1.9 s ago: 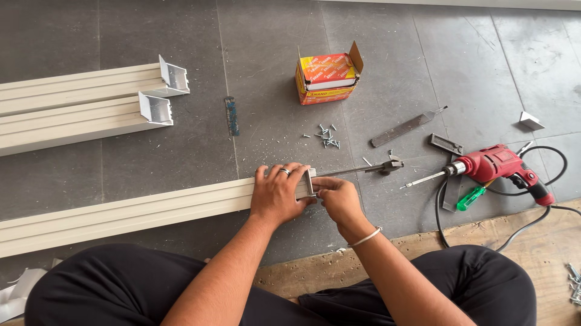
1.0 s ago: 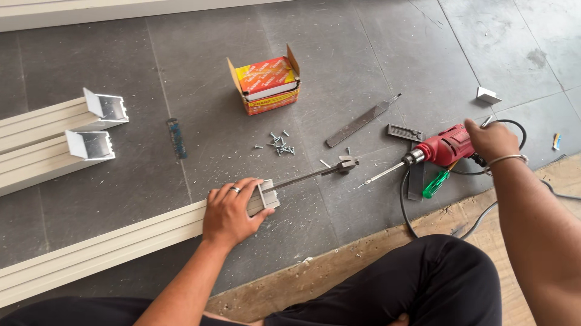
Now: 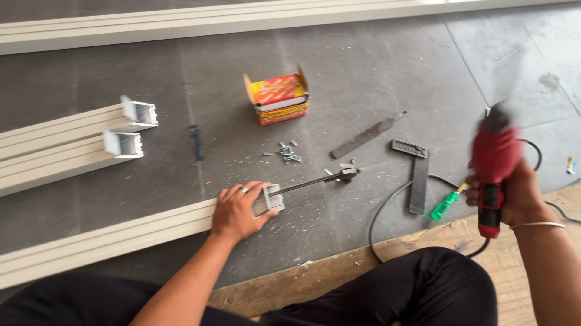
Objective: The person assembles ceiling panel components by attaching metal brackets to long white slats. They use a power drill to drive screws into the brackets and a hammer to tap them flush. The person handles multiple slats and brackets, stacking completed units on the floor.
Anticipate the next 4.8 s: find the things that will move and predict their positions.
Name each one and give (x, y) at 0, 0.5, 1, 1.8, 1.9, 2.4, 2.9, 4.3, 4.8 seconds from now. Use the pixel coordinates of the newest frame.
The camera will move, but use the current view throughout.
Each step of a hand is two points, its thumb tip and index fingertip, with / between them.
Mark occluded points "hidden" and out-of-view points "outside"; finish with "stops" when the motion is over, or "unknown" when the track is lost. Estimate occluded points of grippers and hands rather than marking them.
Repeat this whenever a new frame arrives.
red power drill: (496, 158) (437, 114) (426, 154) (293, 188) (280, 189) (236, 210) (230, 213) (226, 221) (229, 218)
long white slat: (132, 235) (104, 241) (98, 245) (113, 241) (111, 242) (114, 245) (114, 246) (110, 252) (111, 252)
metal angle bracket: (270, 198) (277, 197) (277, 199) (279, 201) (278, 202) (280, 202) (279, 203) (277, 208) (276, 208)
left hand: (277, 214)/(265, 185) (285, 214)/(272, 177) (283, 212)/(275, 177) (281, 214)/(278, 181) (282, 214)/(277, 181) (282, 215)/(278, 183) (281, 216)/(278, 185) (280, 220)/(275, 191) (279, 220)/(274, 191)
right hand: (511, 144)/(473, 164) (473, 162)/(431, 134) (414, 160)/(402, 128) (338, 215)/(314, 161) (323, 217)/(304, 162) (281, 243)/(271, 184) (284, 245)/(276, 204) (279, 251)/(268, 208) (278, 253)/(265, 202)

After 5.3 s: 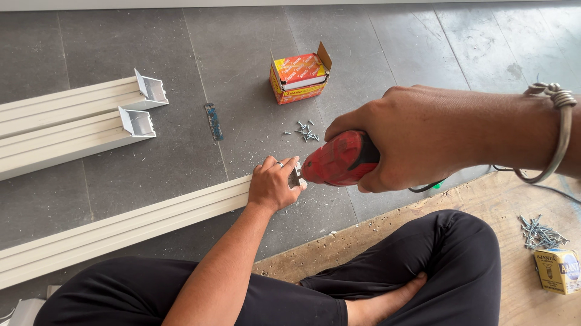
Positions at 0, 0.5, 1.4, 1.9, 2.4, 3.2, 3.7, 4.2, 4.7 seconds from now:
red power drill: (340, 159) (337, 163) (339, 157) (342, 162) (340, 184) (410, 143) (421, 135) (423, 136) (428, 147)
claw hammer: hidden hidden hidden hidden hidden (341, 150) (345, 155) (344, 146) (353, 156)
metal angle bracket: (297, 176) (297, 175) (297, 174) (297, 172) (297, 170) (303, 169) stops
left hand: (302, 189)/(295, 160) (303, 189)/(295, 159) (305, 188)/(296, 157) (305, 185)/(296, 155) (297, 182)/(297, 152) (323, 180)/(317, 153) (334, 162)/(331, 162) (332, 155)/(333, 142) (320, 178)/(312, 138)
right hand: (367, 192)/(341, 159) (368, 190)/(331, 161) (368, 187)/(335, 147) (377, 187)/(331, 156) (375, 186)/(340, 175) (435, 146)/(410, 134) (448, 144)/(417, 130) (452, 146)/(423, 131) (456, 159)/(430, 144)

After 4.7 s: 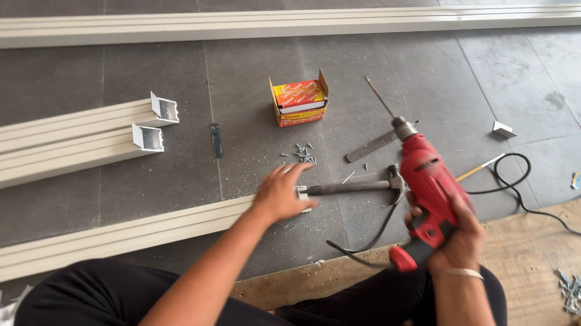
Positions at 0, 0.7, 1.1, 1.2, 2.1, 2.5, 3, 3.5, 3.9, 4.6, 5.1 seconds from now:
red power drill: (430, 183) (430, 177) (430, 177) (430, 177) (430, 177) (430, 177) (430, 177) (430, 177) (430, 177) (459, 138) (367, 188)
claw hammer: (354, 187) (354, 187) (392, 180) (366, 186) (328, 233) (328, 234) (350, 121) stops
long white slat: (154, 230) (167, 226) (163, 227) (158, 227) (156, 229) (159, 228) (165, 227) stops
left hand: (316, 207)/(310, 166) (279, 220)/(277, 184) (281, 221)/(278, 186) (280, 222)/(277, 187) (278, 221)/(276, 187) (278, 221)/(276, 187) (277, 222)/(274, 188) (305, 191)/(294, 162) (330, 168)/(331, 164) (275, 134)/(277, 132) (217, 132)/(225, 135)
right hand: (458, 199)/(434, 180) (423, 183)/(446, 188) (378, 172)/(375, 179) (381, 164)/(380, 171) (324, 211)/(324, 220) (324, 212)/(325, 221) (364, 147)/(364, 150) (350, 172)/(345, 175) (404, 162)/(398, 159) (470, 168)/(446, 159) (389, 199)/(369, 191)

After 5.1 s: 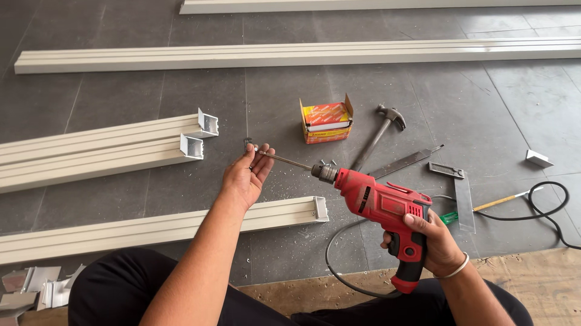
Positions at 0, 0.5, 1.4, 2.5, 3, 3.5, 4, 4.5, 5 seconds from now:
red power drill: (386, 204) (380, 207) (392, 174) (349, 170) (337, 169) (335, 175) stops
long white slat: (159, 229) (159, 229) (159, 229) (179, 227) (189, 227) (192, 228) stops
small screw: (257, 151) (259, 163) (319, 203) hidden hidden hidden hidden hidden hidden
left hand: (251, 145)/(257, 148) (255, 158)/(261, 162) (313, 211)/(323, 196) (319, 236)/(326, 197) (317, 235)/(326, 201) stops
right hand: (408, 216)/(389, 208) (399, 222)/(384, 205) (400, 203)/(401, 155) (351, 199)/(352, 162) (345, 202)/(339, 158) (356, 206)/(343, 168) (345, 209)/(333, 168) (354, 206)/(336, 167) (355, 200)/(338, 169)

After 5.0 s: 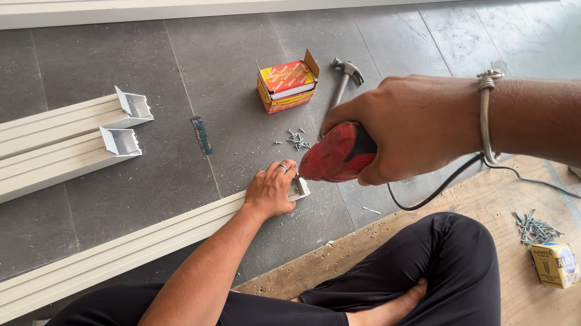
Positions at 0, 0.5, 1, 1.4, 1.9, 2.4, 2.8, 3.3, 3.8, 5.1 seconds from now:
red power drill: (338, 154) (339, 156) (334, 163) (332, 169) (334, 159) (431, 144) (400, 166) hidden hidden hidden
long white slat: (154, 240) (157, 239) (158, 239) (159, 240) (148, 242) (141, 237) (90, 260) outside outside outside
long white slat: (272, 5) (272, 5) (272, 5) (272, 5) (272, 5) (272, 5) (272, 5) (272, 5) (272, 5) outside
metal angle bracket: (300, 187) (300, 187) (300, 187) (300, 187) (300, 187) (300, 187) (300, 187) (297, 165) (239, 152) (94, 165)
left hand: (289, 203)/(293, 171) (289, 203)/(293, 170) (290, 202)/(294, 169) (290, 202)/(293, 169) (291, 201)/(292, 168) (283, 205)/(273, 165) (189, 195)/(166, 172) outside outside (101, 141)/(60, 133)
right hand: (370, 181)/(335, 146) (376, 181)/(340, 148) (370, 186)/(332, 150) (371, 185)/(330, 155) (382, 177)/(333, 147) (454, 141)/(437, 140) (407, 158)/(418, 155) (301, 173)/(284, 148) (242, 163)/(233, 127) (200, 31)/outside

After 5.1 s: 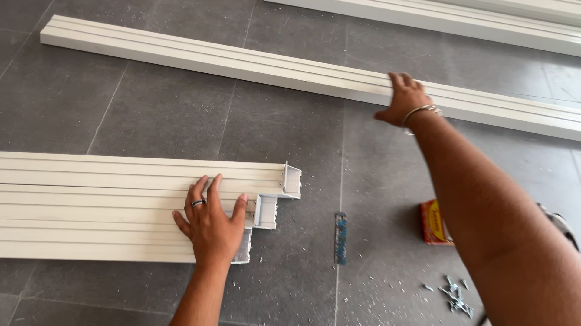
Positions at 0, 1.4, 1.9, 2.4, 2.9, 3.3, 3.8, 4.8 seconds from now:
long white slat: (123, 242) hidden hidden hidden hidden hidden (21, 282) (21, 282)
long white slat: (313, 76) (419, 294) outside outside outside outside outside outside
left hand: (246, 199)/(218, 179) (274, 283)/(285, 237) outside/(108, 278) outside/(19, 287) outside outside/(163, 282) (101, 274)/(118, 260) (112, 313)/(113, 302)
right hand: (375, 119)/(392, 75) (548, 270)/(559, 199) outside/(481, 263) outside (506, 308)/(528, 242) outside/(467, 282) outside/(455, 288) outside/(341, 290)

